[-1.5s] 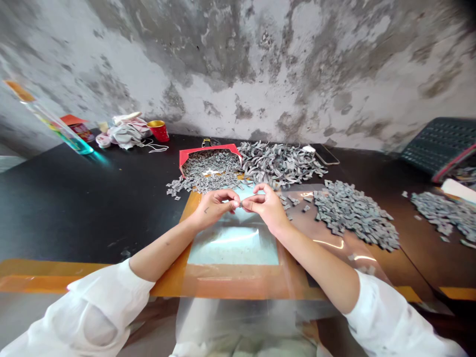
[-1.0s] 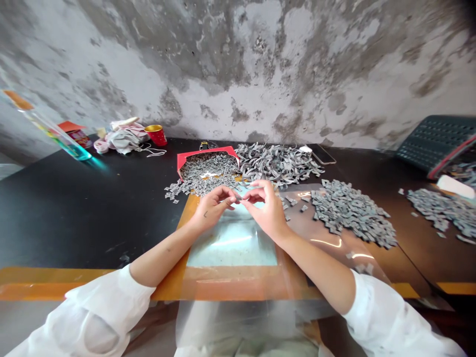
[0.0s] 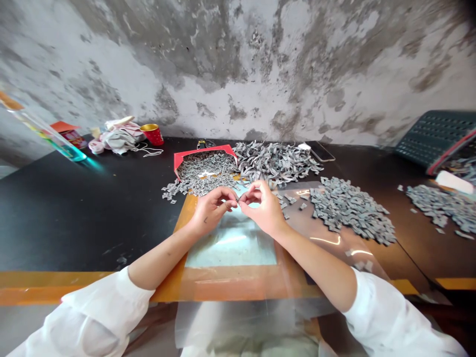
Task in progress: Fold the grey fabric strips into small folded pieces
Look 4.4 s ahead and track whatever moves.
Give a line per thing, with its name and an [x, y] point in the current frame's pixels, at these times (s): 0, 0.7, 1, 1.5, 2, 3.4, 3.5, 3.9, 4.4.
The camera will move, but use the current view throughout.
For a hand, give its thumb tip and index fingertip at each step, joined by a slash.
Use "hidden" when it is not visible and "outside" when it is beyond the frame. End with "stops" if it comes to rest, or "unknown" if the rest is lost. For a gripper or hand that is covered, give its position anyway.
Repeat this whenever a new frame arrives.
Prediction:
grey fabric strip: hidden hidden hidden hidden hidden [254, 202] [255, 202] [247, 197] [235, 202]
left hand: [237, 202]/[236, 200] [238, 205]/[235, 202] [238, 203]/[236, 201] [237, 208]/[236, 206] [236, 207]/[239, 200] [222, 206]/[222, 204] [225, 205]/[224, 203] [224, 195]/[223, 194] [231, 202]/[230, 200]
right hand: [240, 204]/[250, 194] [244, 201]/[253, 194] [246, 198]/[252, 191] [240, 205]/[245, 199] [249, 204]/[245, 201] [259, 199]/[250, 201] [258, 199]/[252, 202] [249, 198]/[248, 199] [236, 204]/[236, 207]

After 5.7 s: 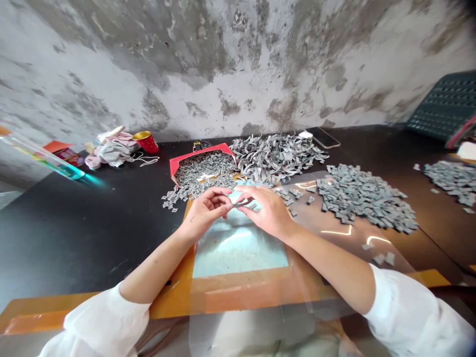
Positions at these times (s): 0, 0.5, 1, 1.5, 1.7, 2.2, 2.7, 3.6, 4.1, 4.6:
left hand: [232, 205]/[230, 193] [228, 204]/[227, 192] [232, 211]/[231, 212] [235, 211]/[228, 205] [236, 212]/[226, 204] [237, 212]/[234, 205] [237, 212]/[236, 206] [236, 211]/[234, 203] [234, 207]/[232, 198] [236, 212]/[226, 204]
right hand: [240, 209]/[234, 192] [239, 207]/[236, 200] [238, 211]/[235, 204] [237, 213]/[232, 206] [237, 214]/[232, 207] [240, 209]/[232, 197] [243, 207]/[233, 195] [240, 206]/[240, 197] [239, 208]/[239, 204] [236, 213]/[232, 209]

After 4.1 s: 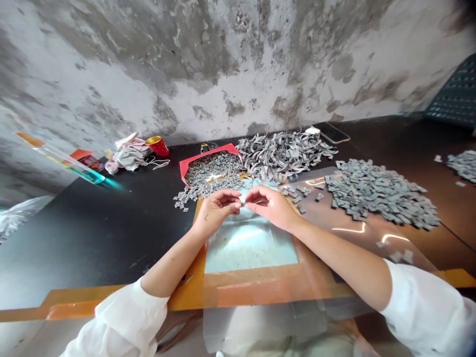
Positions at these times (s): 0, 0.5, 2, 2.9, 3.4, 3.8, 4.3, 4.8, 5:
grey fabric strip: [242, 204] [242, 208] [246, 208] [244, 201] [249, 202] [250, 198] [259, 189] stops
left hand: [242, 205]/[239, 196] [244, 210]/[234, 203] [244, 208]/[244, 211] [240, 201]/[241, 202] [245, 206]/[249, 202] [247, 205]/[248, 197] [259, 187]/[257, 189] [261, 190]/[259, 190] [258, 189]/[258, 195]
right hand: [247, 206]/[246, 201] [244, 211]/[240, 207] [246, 210]/[244, 205] [248, 203]/[252, 181] [251, 204]/[255, 195] [254, 200]/[259, 195] [264, 186]/[274, 185] stops

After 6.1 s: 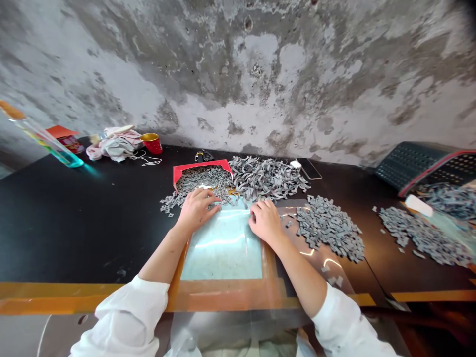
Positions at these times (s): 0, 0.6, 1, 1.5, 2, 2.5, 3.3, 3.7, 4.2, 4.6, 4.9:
grey fabric strip: hidden hidden [245, 209] [239, 211] [244, 213] [242, 213] [256, 205] [251, 209] [242, 213] [237, 215] [244, 213]
small grey buckle: hidden hidden hidden hidden hidden hidden hidden hidden hidden [234, 215] [244, 243]
left hand: [219, 205]/[221, 201] [220, 205]/[222, 205] [224, 202]/[224, 200] [237, 210]/[236, 207] [238, 218]/[236, 215] [236, 216]/[233, 214] [230, 214]/[231, 209] [228, 222]/[234, 220] [230, 225]/[229, 222] [233, 216]/[231, 217] [233, 213]/[233, 215]
right hand: [252, 215]/[249, 213] [243, 213]/[238, 206] [246, 211]/[240, 213] [240, 213]/[240, 211] [241, 213]/[241, 214] [240, 214]/[238, 213] [252, 205]/[250, 204] [246, 211]/[244, 210] [241, 216]/[237, 211] [239, 215]/[238, 214] [244, 211]/[243, 211]

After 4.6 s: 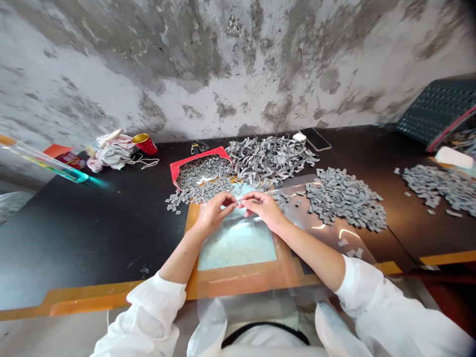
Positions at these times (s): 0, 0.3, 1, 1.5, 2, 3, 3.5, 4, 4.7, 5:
grey fabric strip: [241, 203] [247, 201] [249, 203] [247, 210] [247, 212] [246, 214] [247, 217] [246, 205] stops
small grey buckle: [238, 204] [252, 231] [251, 233] [245, 214] [245, 214] [245, 215] [245, 218] hidden hidden hidden
left hand: [237, 206]/[236, 206] [237, 202]/[238, 204] [253, 233]/[250, 230] [243, 213]/[242, 193] [241, 214]/[242, 193] [241, 215]/[242, 194] [243, 217]/[241, 215] [244, 209]/[245, 202] [243, 206]/[244, 198] [242, 206]/[239, 198]
right hand: [243, 203]/[242, 202] [246, 199]/[246, 199] [247, 199]/[247, 199] [247, 206]/[249, 207] [246, 210]/[250, 209] [247, 213]/[250, 211] [247, 216]/[249, 214] [246, 204]/[249, 205] [245, 202]/[245, 203] [243, 208]/[240, 203]

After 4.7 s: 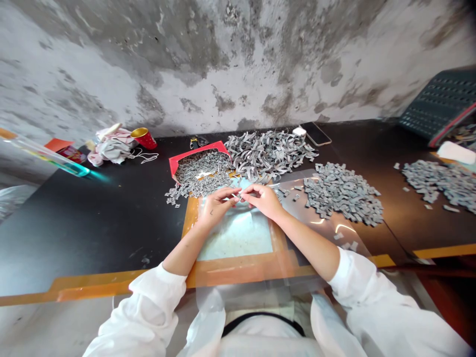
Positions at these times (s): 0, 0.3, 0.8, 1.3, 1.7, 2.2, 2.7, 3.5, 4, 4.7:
left hand: [240, 199]/[241, 191] [239, 199]/[237, 191] [235, 197]/[233, 192] [236, 200]/[235, 201] [239, 203]/[236, 195] [240, 201]/[232, 193] [240, 200]/[235, 196] [239, 201]/[240, 196] [241, 203]/[243, 198] [239, 201]/[235, 192]

